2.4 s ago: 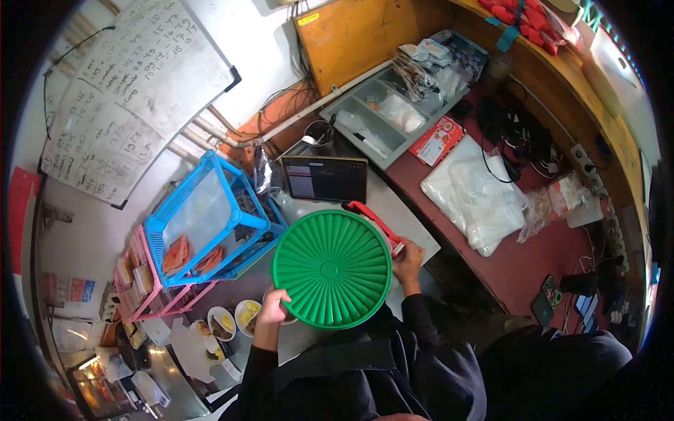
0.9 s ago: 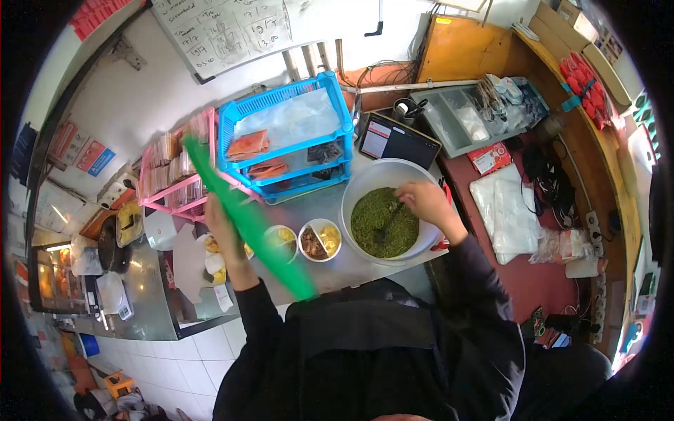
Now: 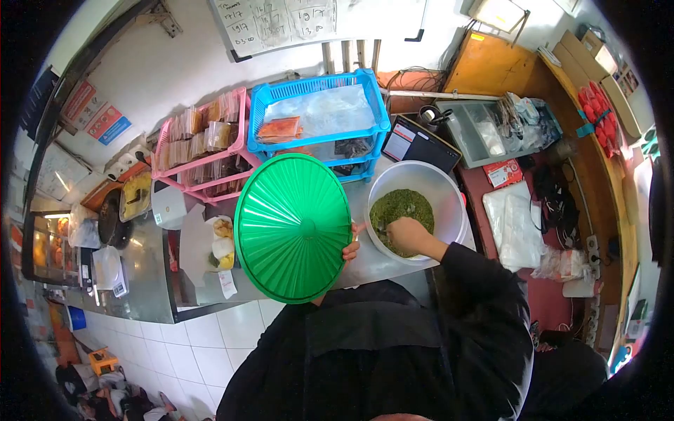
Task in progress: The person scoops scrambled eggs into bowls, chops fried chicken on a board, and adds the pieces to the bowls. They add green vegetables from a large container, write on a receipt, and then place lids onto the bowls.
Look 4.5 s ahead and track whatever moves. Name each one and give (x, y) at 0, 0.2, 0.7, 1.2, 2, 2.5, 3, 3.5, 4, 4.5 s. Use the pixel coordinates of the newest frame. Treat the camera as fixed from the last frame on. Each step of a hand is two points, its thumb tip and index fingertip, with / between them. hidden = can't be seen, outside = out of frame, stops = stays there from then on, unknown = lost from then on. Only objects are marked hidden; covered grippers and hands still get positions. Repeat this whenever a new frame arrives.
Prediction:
green round ribbed lid: (294, 228) (294, 227) (292, 217) (290, 216) (193, 266) (171, 283) (170, 283) (204, 257) (293, 222) (286, 219)
black spoon: (383, 233) (398, 234) (440, 236) (442, 233) (356, 242) (348, 233) (345, 231) (393, 222) (415, 233) (434, 243)
left hand: (335, 225)/(355, 229) (332, 225)/(352, 228) (336, 225)/(356, 230) (335, 223)/(355, 228) (229, 246)/(247, 239) (198, 265)/(218, 258) (196, 265)/(215, 259) (245, 249)/(267, 247) (320, 230)/(343, 235) (334, 229)/(355, 234)
right hand: (395, 237)/(397, 238) (412, 234)/(412, 235) (457, 255)/(456, 262) (459, 253)/(458, 260) (378, 263)/(379, 271) (361, 250)/(365, 253) (360, 247)/(364, 246) (403, 251)/(405, 250) (386, 228)/(386, 228) (447, 253)/(447, 257)

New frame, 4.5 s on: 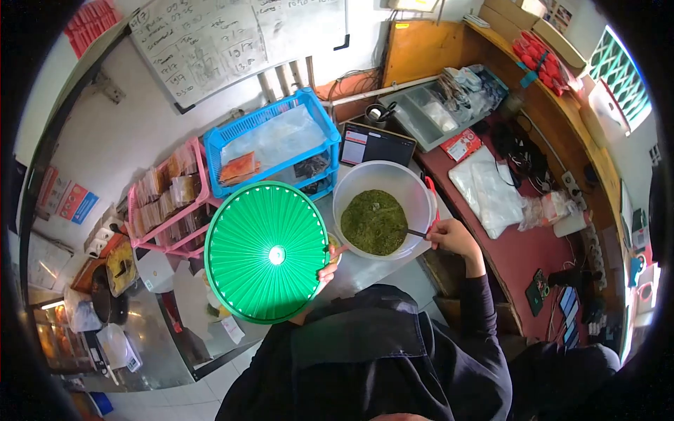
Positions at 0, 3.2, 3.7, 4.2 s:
green round ribbed lid: (268, 252) hidden hidden (204, 306)
black spoon: (413, 232) (276, 262) (279, 258) (345, 230)
right hand: (429, 236)/(430, 241) (297, 264)/(299, 261) (301, 262)/(300, 257) (375, 240)/(376, 238)

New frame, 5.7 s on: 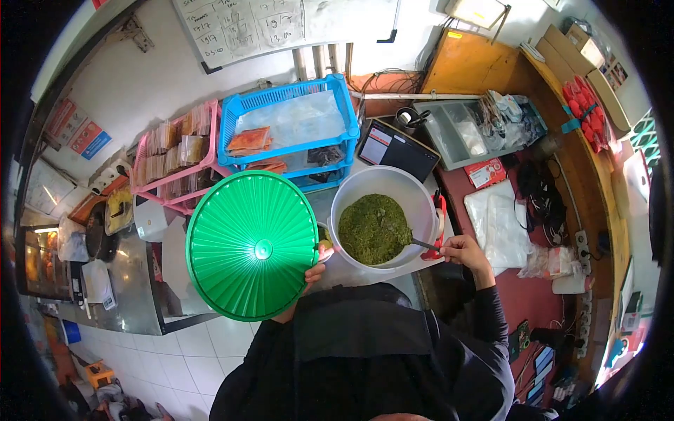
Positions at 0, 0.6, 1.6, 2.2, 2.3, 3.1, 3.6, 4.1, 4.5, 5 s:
green round ribbed lid: (253, 245) (249, 248) (153, 341) (144, 332) (144, 331) (220, 265) (390, 224) (380, 221) (379, 223) (592, 238)
large plastic container of green vegetables: (382, 218) (382, 218) (382, 218) (382, 218) (382, 218) (382, 218) (382, 218) (378, 225) (373, 225) (573, 240)
black spoon: (417, 241) (421, 240) (242, 227) (236, 232) (236, 231) (371, 214) hidden hidden hidden hidden
left hand: (296, 245)/(318, 244) (296, 247)/(317, 249) (172, 312)/(178, 302) (163, 306)/(172, 294) (161, 306)/(171, 293) (230, 234)/(239, 223) (351, 181)/(340, 177) (364, 208)/(344, 177) (364, 208)/(348, 183) (500, 170)/(491, 129)
right hand: (441, 248)/(443, 254) (441, 249)/(443, 253) (263, 233)/(266, 233) (256, 237)/(254, 233) (257, 237)/(255, 233) (392, 243)/(394, 237) (454, 210)/(444, 206) (415, 219)/(426, 204) (411, 226)/(421, 220) (625, 267)/(622, 258)

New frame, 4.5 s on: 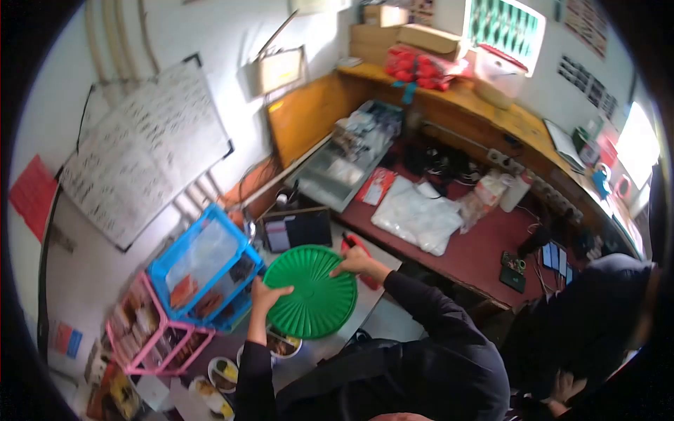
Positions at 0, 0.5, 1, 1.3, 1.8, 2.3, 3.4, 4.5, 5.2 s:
green round ribbed lid: (310, 292) (464, 163) hidden hidden hidden hidden hidden hidden hidden
large plastic container of green vegetables: (310, 296) (452, 180) hidden hidden hidden hidden hidden hidden hidden
left hand: (290, 289)/(268, 279) (310, 211)/(301, 183) (300, 233)/(304, 237) (303, 247)/(297, 238) (300, 248)/(312, 257) (354, 363)/(358, 350) outside (286, 182)/(287, 157) (327, 250)/(328, 243)
right hand: (334, 276)/(339, 266) (515, 145)/(508, 144) (449, 114)/(448, 111) (338, 205)/(334, 201) (311, 249)/(306, 243) (244, 341)/(241, 332) (237, 394)/(236, 385) (247, 404)/(245, 395) (237, 390)/(245, 380)

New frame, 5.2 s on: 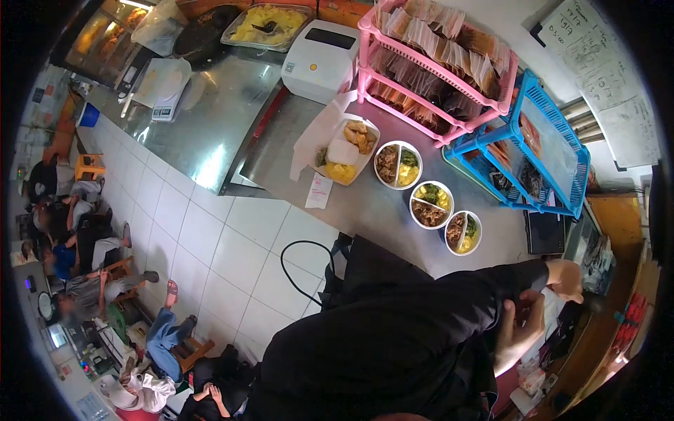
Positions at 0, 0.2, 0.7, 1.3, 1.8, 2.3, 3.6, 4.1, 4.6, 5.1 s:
clear sauce packet: hidden hidden hidden hidden hidden outside (459, 257) (453, 271) (454, 262) (507, 394)
left hand: (570, 302)/(572, 300) (552, 284)/(555, 283) (562, 268)/(562, 264) (419, 210)/(410, 210) (344, 165)/(345, 173) (360, 118)/(361, 109) (452, 273)/(446, 267) (451, 278)/(441, 277) (447, 262)/(435, 257) (485, 412)/(480, 414)
right hand: (517, 299)/(523, 301) (502, 301)/(511, 303) (468, 320)/(477, 309) (400, 20)/(404, 17) (393, 19)/(399, 19) outside (459, 266)/(446, 267) (459, 277)/(448, 281) (455, 274)/(458, 265) outside/(510, 415)

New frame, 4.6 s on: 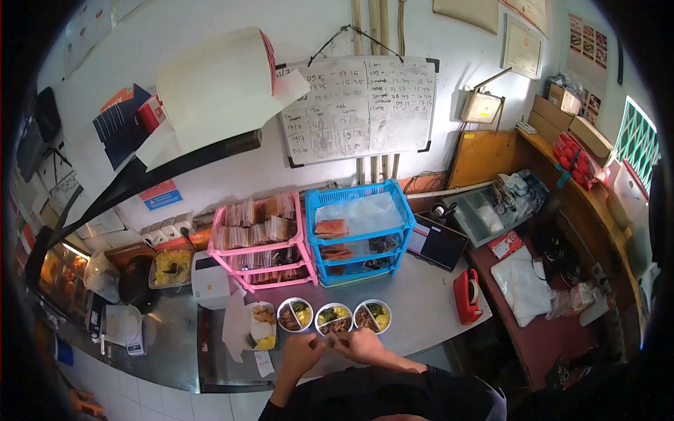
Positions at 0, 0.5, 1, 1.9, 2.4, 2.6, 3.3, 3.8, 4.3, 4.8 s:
clear sauce packet: (330, 339) (334, 368) (335, 364) (365, 349) (319, 349) (289, 350) (249, 358) (248, 332) hidden hidden
white paper receipt: (264, 363) (264, 363) (264, 363) (264, 363) (264, 363) (264, 363) (264, 363) (264, 363) (261, 361) (306, 348)
left hand: (322, 342)/(316, 345) (318, 384)/(313, 386) (328, 387)/(316, 381) (365, 353)/(357, 349) (308, 353)/(305, 349) (284, 353)/(280, 349) (239, 355)/(239, 354) (236, 373)/(232, 382) (266, 363)/(257, 360) (308, 359)/(303, 344)
right hand: (337, 344)/(338, 338) (357, 381)/(365, 380) (355, 376)/(368, 375) (375, 347)/(375, 340) (325, 344)/(326, 341) (297, 348)/(296, 345) (260, 361)/(259, 360) (248, 335)/(252, 335) (350, 347)/(352, 347) (447, 289)/(449, 287)

